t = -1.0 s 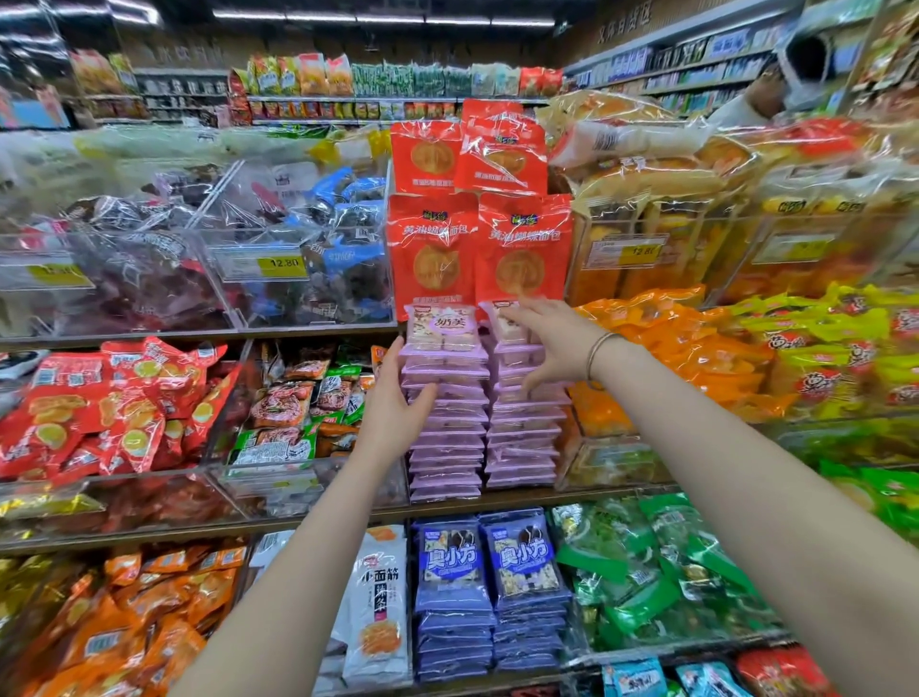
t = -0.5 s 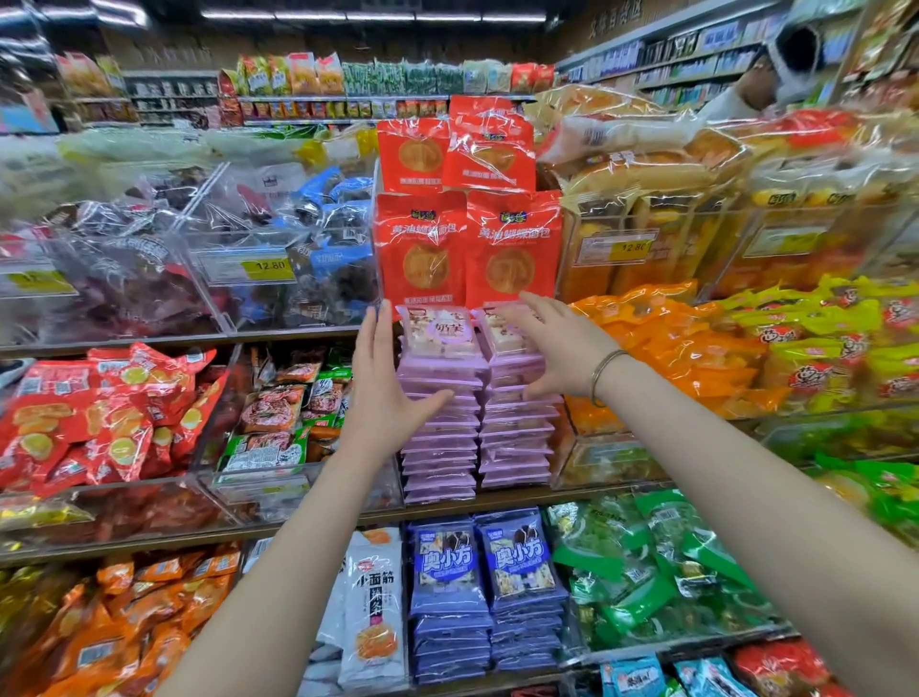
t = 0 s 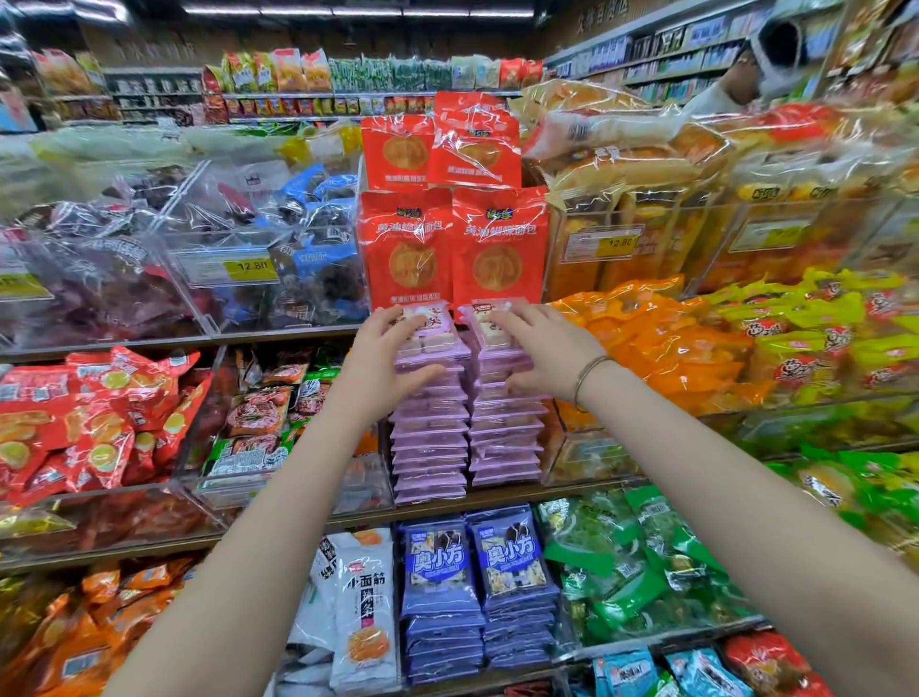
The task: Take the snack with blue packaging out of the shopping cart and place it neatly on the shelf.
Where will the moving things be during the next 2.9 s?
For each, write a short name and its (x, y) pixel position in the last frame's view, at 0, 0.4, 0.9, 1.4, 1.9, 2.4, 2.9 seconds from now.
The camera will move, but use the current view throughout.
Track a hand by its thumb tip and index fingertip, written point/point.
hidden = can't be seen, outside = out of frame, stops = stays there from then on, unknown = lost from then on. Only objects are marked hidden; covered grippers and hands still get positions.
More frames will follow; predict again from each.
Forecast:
left hand: (442, 363)/(421, 312) (444, 377)/(422, 314) (431, 388)/(395, 330) (438, 378)/(378, 321) (436, 371)/(437, 325) (443, 371)/(437, 325) (416, 357)/(399, 308)
right hand: (503, 382)/(490, 311) (485, 385)/(475, 311) (444, 363)/(439, 319) (431, 376)/(424, 310) (489, 357)/(485, 304) (486, 373)/(477, 303) (495, 366)/(497, 288)

